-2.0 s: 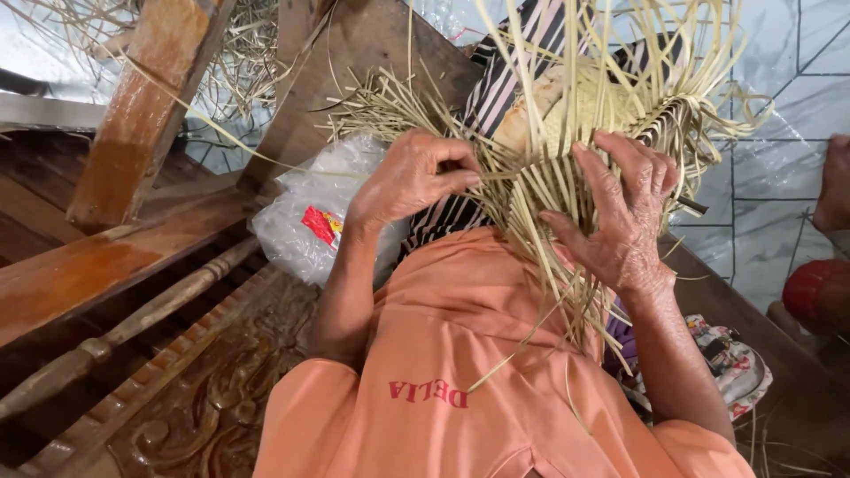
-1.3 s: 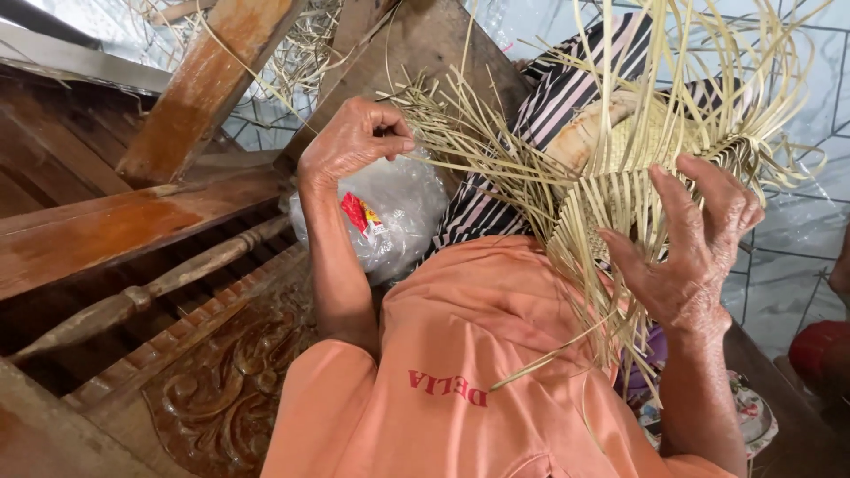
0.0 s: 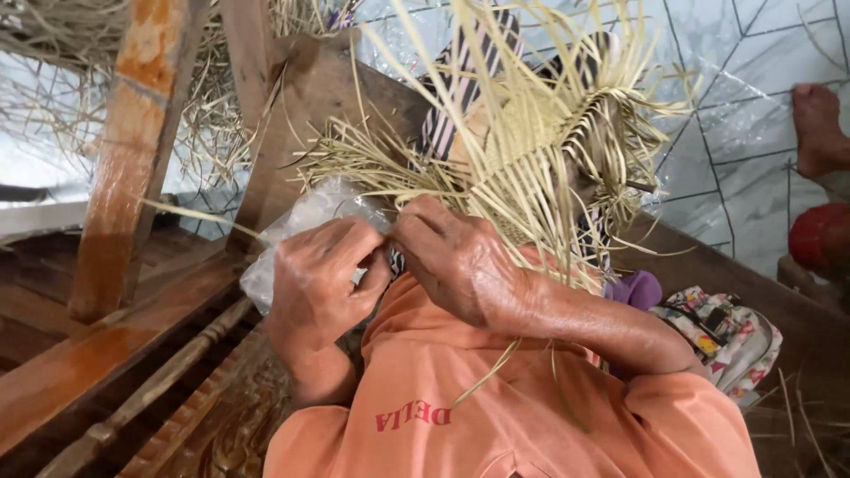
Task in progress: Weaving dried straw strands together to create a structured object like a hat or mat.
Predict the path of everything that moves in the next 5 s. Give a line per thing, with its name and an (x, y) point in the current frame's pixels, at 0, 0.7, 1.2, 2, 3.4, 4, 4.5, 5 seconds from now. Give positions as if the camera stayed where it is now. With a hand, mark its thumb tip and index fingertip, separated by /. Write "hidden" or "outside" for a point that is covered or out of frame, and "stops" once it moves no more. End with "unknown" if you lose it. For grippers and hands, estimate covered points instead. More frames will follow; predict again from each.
left hand: (378, 231)/(377, 258) (392, 237)/(397, 239) (366, 247)/(395, 248) (499, 255)/(501, 240) (468, 181)/(463, 205) (473, 186)/(465, 208) stops
right hand: (394, 240)/(394, 237) (415, 231)/(414, 254) (406, 235)/(391, 231) (527, 250)/(526, 251) (534, 184)/(581, 153) (558, 209)/(559, 191) (526, 166)/(534, 157) (510, 174)/(528, 155)

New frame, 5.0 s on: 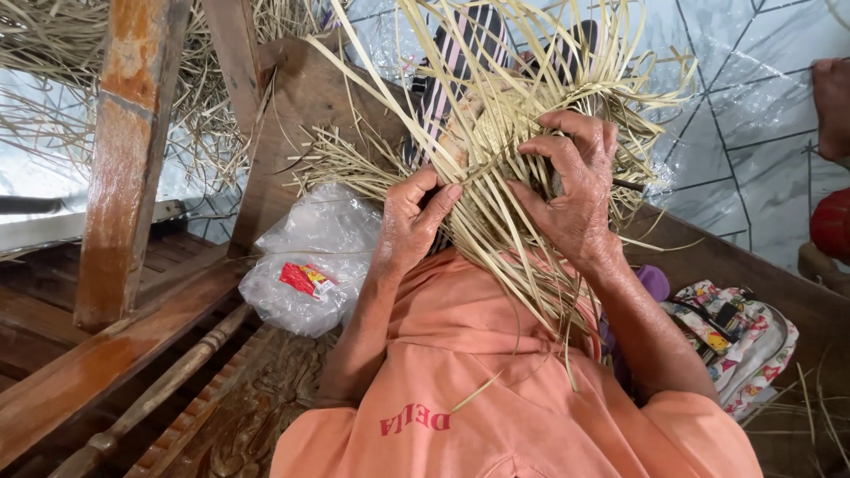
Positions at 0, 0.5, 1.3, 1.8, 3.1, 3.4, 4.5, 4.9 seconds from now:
partly woven straw hat: (514, 149) (514, 148) (518, 147) (524, 148) (506, 143) (506, 143) (494, 149) (497, 148)
right hand: (501, 170)/(517, 150) (499, 176)/(498, 176) (560, 125)/(553, 125) (673, 48)/(667, 61) (515, 194)/(500, 173) (492, 172)/(481, 172) (467, 197)/(442, 191) (462, 198)/(435, 195)

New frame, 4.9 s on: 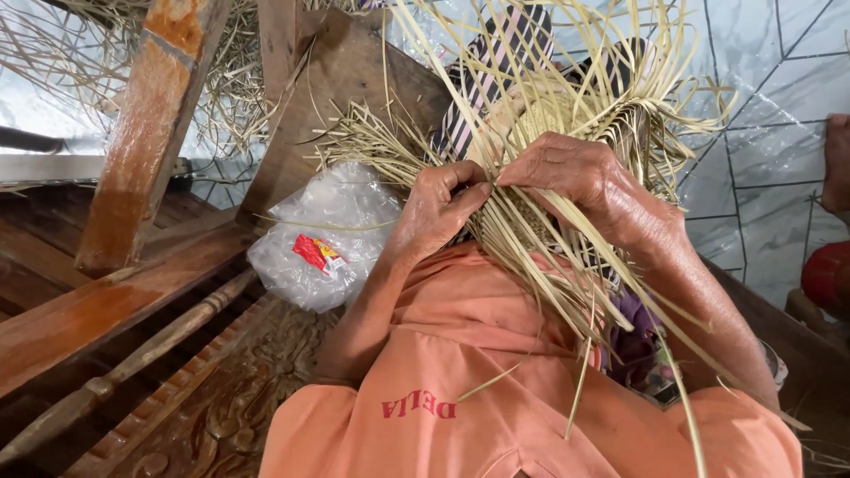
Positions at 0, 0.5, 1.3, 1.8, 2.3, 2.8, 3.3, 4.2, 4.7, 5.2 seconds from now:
left hand: (487, 188)/(488, 200) (484, 183)/(497, 191) (482, 185)/(495, 191) (486, 176)/(490, 195) (491, 170)/(496, 173) (496, 172)/(497, 187) (496, 171)/(502, 178) (499, 162)/(498, 179) (505, 170)/(509, 174) (517, 165)/(520, 177)
right hand: (511, 189)/(484, 183) (498, 164)/(477, 162) (494, 193)/(491, 184) (500, 176)/(500, 178) (513, 152)/(472, 139) (514, 190)/(512, 185) (513, 157)/(486, 141) (524, 145)/(515, 152) (528, 167)/(527, 153) (528, 180)/(531, 182)

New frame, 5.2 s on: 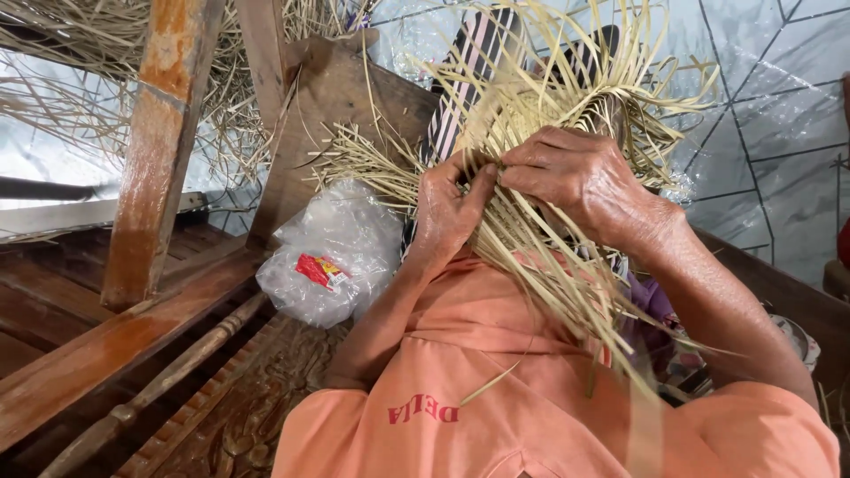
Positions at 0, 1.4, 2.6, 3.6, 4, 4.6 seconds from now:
partly woven straw hat: (527, 143) (528, 144) (546, 149) (531, 150) stops
left hand: (491, 167)/(496, 178) (503, 170)/(500, 163) (509, 162)/(501, 182) (486, 164)/(482, 173) (470, 193)/(468, 197) (469, 192)/(470, 192)
right hand: (500, 181)/(505, 182) (481, 134)/(501, 157) (589, 317)/(585, 308) (505, 292)/(506, 289) (539, 178)/(548, 195) (515, 202)/(529, 203)

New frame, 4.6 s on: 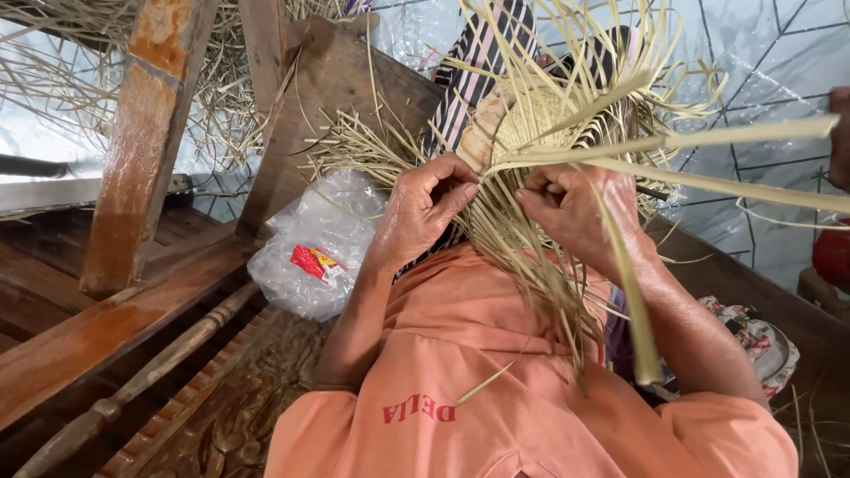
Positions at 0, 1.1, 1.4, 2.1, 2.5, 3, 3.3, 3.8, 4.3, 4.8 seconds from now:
partly woven straw hat: (547, 149) (537, 155) (540, 152) (538, 149) (542, 148) (548, 146) (545, 144) (524, 142) (528, 145) (532, 146)
left hand: (476, 185)/(476, 185) (470, 193)/(470, 195) (467, 200)/(459, 202) (466, 190)/(466, 193) (458, 192)/(456, 198) (473, 195)/(476, 190) (453, 201)/(456, 201) (339, 212)/(340, 211) (312, 213)/(320, 206) (310, 203)/(314, 196)
right hand: (521, 197)/(535, 200) (567, 165)/(566, 174) (612, 123)/(619, 129) (484, 195)/(480, 162) (497, 193)/(488, 184) (494, 185)/(497, 176) (490, 183)/(502, 171) (475, 173)/(487, 164) (487, 172)/(493, 161) (531, 179)/(551, 114)

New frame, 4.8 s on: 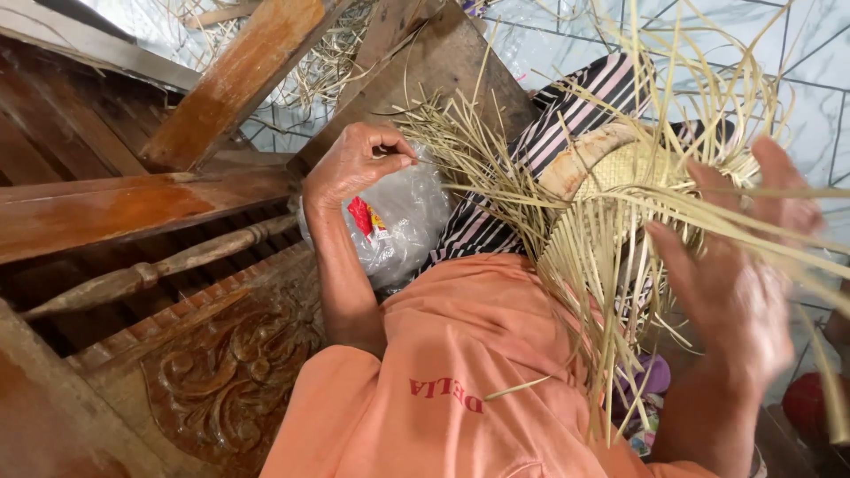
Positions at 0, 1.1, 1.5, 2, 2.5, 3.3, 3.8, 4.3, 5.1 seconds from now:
thin straw strand: hidden hidden hidden (550, 203) (523, 362) outside hidden hidden hidden
left hand: (409, 166)/(415, 162) (513, 220)/(508, 237) (515, 235)/(531, 237) (514, 284)/(529, 288) (478, 372)/(469, 378) (336, 95)/(347, 96) (478, 165)/(475, 160) (553, 190)/(574, 200) (600, 183)/(594, 192)
right hand: (640, 221)/(680, 171) (509, 240)/(519, 236) (547, 236)/(552, 270) (541, 270)/(540, 220) (575, 385)/(566, 390) (692, 388)/(697, 368) (660, 341)/(665, 328) (601, 287)/(604, 275) (651, 218)/(644, 216)

